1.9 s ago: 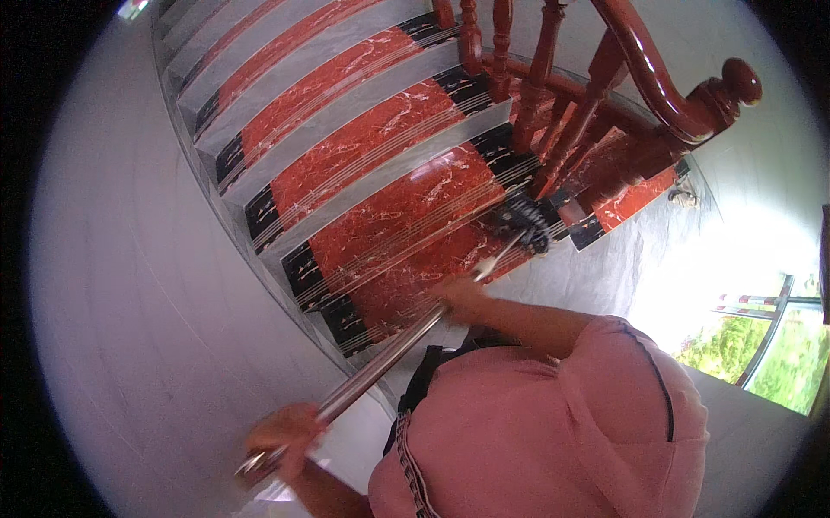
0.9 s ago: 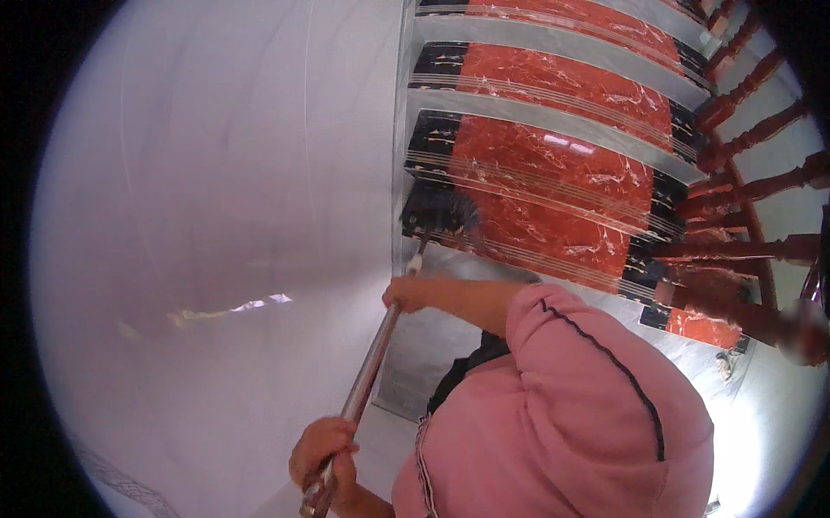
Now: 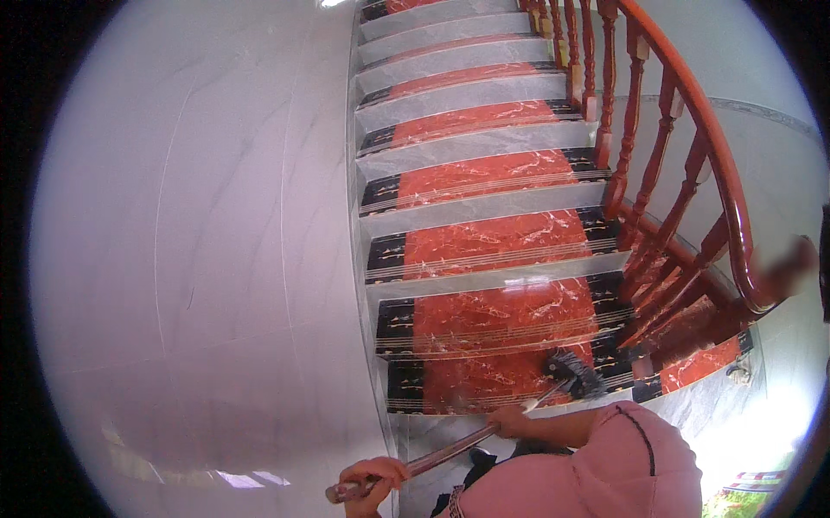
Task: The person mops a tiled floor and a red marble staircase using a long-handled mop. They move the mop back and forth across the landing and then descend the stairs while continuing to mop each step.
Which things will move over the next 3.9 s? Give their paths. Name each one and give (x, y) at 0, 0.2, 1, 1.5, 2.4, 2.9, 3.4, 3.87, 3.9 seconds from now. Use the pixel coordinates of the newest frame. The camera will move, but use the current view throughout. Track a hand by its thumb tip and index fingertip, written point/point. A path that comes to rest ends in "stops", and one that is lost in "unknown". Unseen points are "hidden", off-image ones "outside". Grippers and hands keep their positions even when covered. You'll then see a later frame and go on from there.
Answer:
long-handled mop with metal pole and blue-gray head: (473, 439) (400, 472) (425, 337) (458, 302) (365, 373) (506, 323) (427, 334) (373, 368) (374, 373)
left hand: (375, 487)/(383, 478) outside (218, 472)/(215, 464) (370, 381)/(364, 372) outside/(294, 494) (427, 422)/(428, 417) (384, 444)/(382, 437) (348, 496)/(339, 482) (340, 503)/(333, 491)
right hand: (490, 433)/(485, 429) (424, 457)/(420, 454) (435, 329)/(433, 322) (476, 296)/(472, 290) (373, 369)/(364, 361) (517, 312)/(514, 302) (438, 319)/(432, 311) (380, 360)/(372, 356) (381, 363)/(374, 358)

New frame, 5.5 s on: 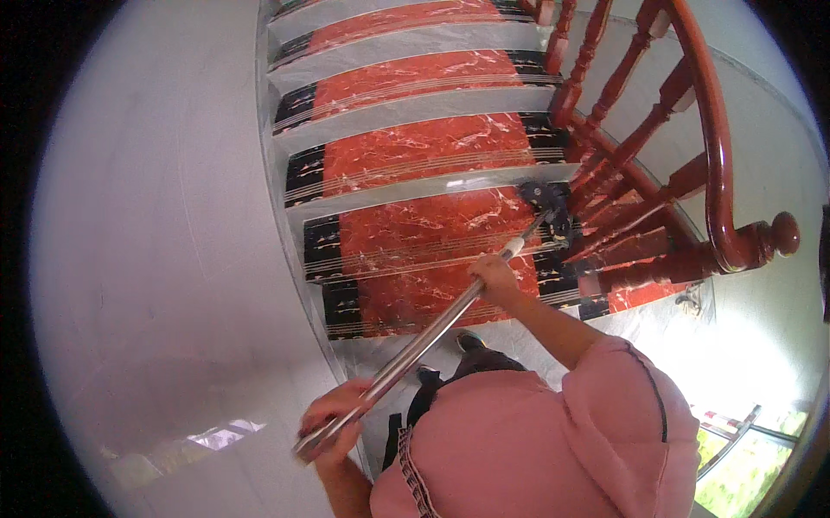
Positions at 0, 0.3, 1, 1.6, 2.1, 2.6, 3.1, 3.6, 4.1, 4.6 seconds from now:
long-handled mop with metal pole and blue-gray head: (458, 307) (369, 355) (411, 294) (440, 211) (492, 247) (381, 323) (460, 299) (334, 436) (372, 462) (448, 383)
left hand: (348, 429)/(341, 418) (223, 492)/(237, 489) (249, 408)/(252, 409) (222, 265)/(238, 289) (284, 334)/(287, 360) outside (356, 415)/(350, 405) outside outside (379, 476)/(375, 466)
right hand: (467, 292)/(464, 278) (378, 345)/(375, 335) (427, 291)/(420, 278) (448, 228)/(442, 213) (492, 253)/(489, 239) (380, 327)/(372, 315) (484, 281)/(476, 269) (348, 402)/(334, 401) (385, 408)/(374, 406) (480, 326)/(472, 320)

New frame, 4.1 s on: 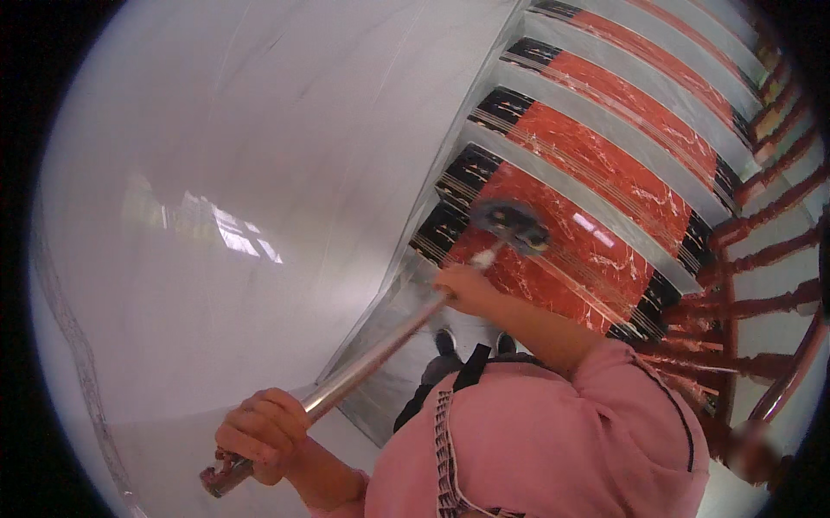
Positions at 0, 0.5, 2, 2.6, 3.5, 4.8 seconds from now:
long-handled mop with metal pole and blue-gray head: (423, 315) (524, 317) (353, 248) (336, 331) (326, 374) (328, 413)
left hand: (275, 445)/(274, 446) (429, 326)/(431, 316) (261, 326)/(255, 332) (234, 417)/(229, 417) (276, 416)/(274, 417) (283, 453)/(277, 450)
right hand: (447, 296)/(443, 286) (562, 308)/(563, 298) (397, 240)/(388, 232) (399, 312)/(383, 301) (367, 370)/(356, 359) (369, 398)/(362, 396)

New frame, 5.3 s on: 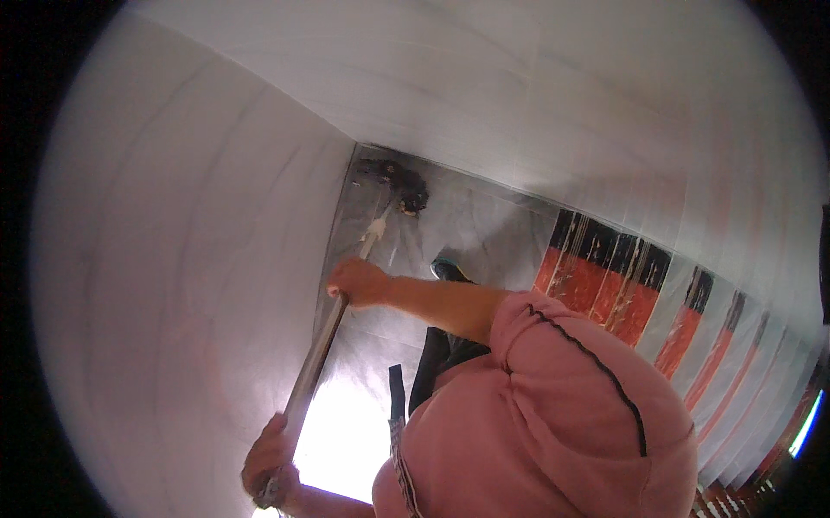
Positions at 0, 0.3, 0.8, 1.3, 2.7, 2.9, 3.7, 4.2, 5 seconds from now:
long-handled mop with metal pole and blue-gray head: (333, 320) (399, 308) (370, 324) (340, 361) (330, 382) (338, 344) (356, 386) (367, 445) (365, 453)
left hand: (288, 458)/(280, 455) (290, 397)/(291, 396) (307, 409)/(297, 407) (315, 451)/(312, 451) (310, 496)/(314, 494) (325, 439)/(321, 440) (350, 486)/(351, 481) (370, 513)/(367, 512) outside
right hand: (346, 298)/(340, 296) (418, 297)/(414, 290) (395, 294)/(387, 290) (359, 328)/(355, 329) (349, 352)/(346, 349) (361, 315)/(357, 313) (361, 359)/(363, 352) (379, 415)/(377, 415) (376, 419)/(374, 416)

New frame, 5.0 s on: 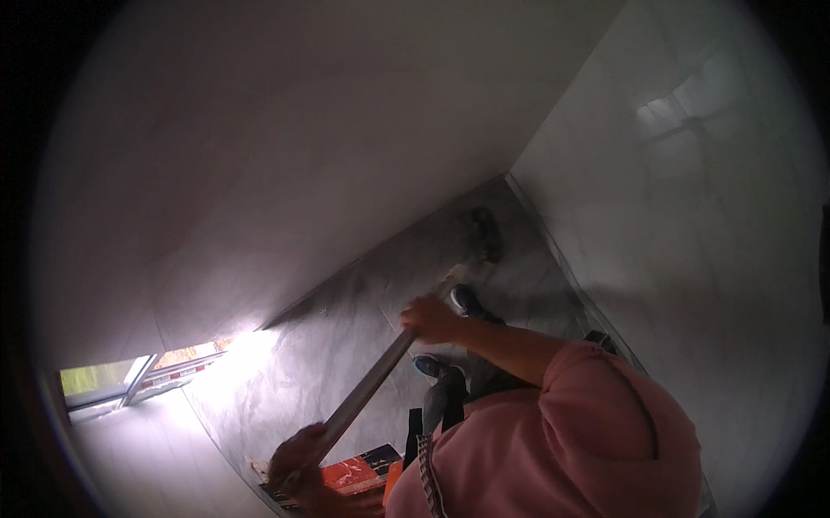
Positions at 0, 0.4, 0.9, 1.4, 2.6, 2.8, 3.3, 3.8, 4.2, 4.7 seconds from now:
long-handled mop with metal pole and blue-gray head: (396, 350) (468, 245) (435, 267) (439, 266) (487, 194) (477, 151) (401, 257) (366, 399) (426, 365) (327, 470)
left hand: (306, 456)/(304, 453) (429, 282)/(426, 273) (378, 321)/(377, 313) (376, 323)/(374, 319) (449, 154)/(454, 143) (450, 119)/(452, 109) (336, 284)/(343, 280) (345, 512)/(338, 499) (396, 436)/(388, 423) outside
right hand: (410, 332)/(411, 327) (482, 243)/(479, 239) (438, 275)/(440, 270) (443, 267)/(444, 262) (493, 223)/(491, 221) (480, 176)/(475, 171) (396, 279)/(397, 276) (374, 390)/(373, 383) (449, 331)/(445, 330) (339, 439)/(339, 440)

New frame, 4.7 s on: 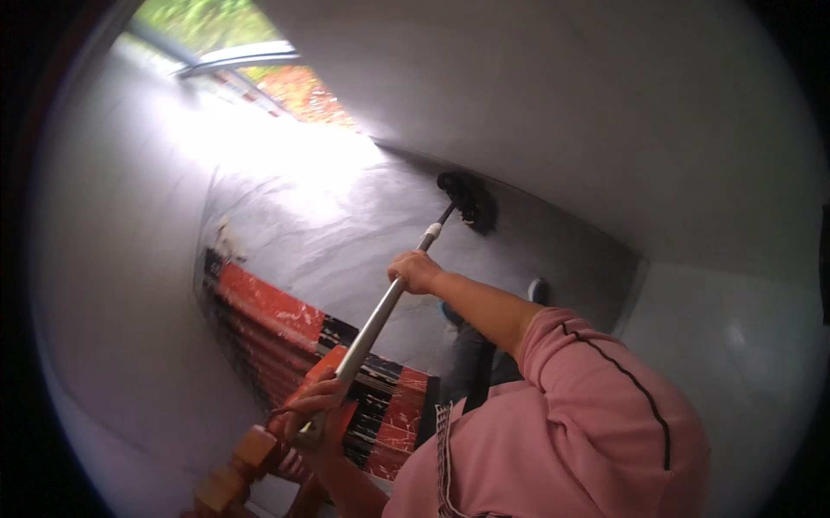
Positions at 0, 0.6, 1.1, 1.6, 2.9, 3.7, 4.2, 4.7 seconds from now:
long-handled mop with metal pole and blue-gray head: (388, 303) (392, 335) (330, 195) (238, 153) (214, 171) (240, 161) (321, 156) (273, 124)
left hand: (344, 397)/(334, 388) (301, 408)/(286, 400) (239, 180)/(234, 170) (159, 160)/(151, 161) (139, 182)/(136, 186) (165, 166)/(162, 169) (237, 129)/(236, 126) (201, 85)/(205, 85)
right hand: (400, 280)/(397, 281) (438, 310)/(434, 303) (375, 213)/(373, 210) (266, 171)/(266, 169) (237, 186)/(236, 186) (255, 169)/(254, 170) (348, 170)/(350, 170) (290, 138)/(291, 138)

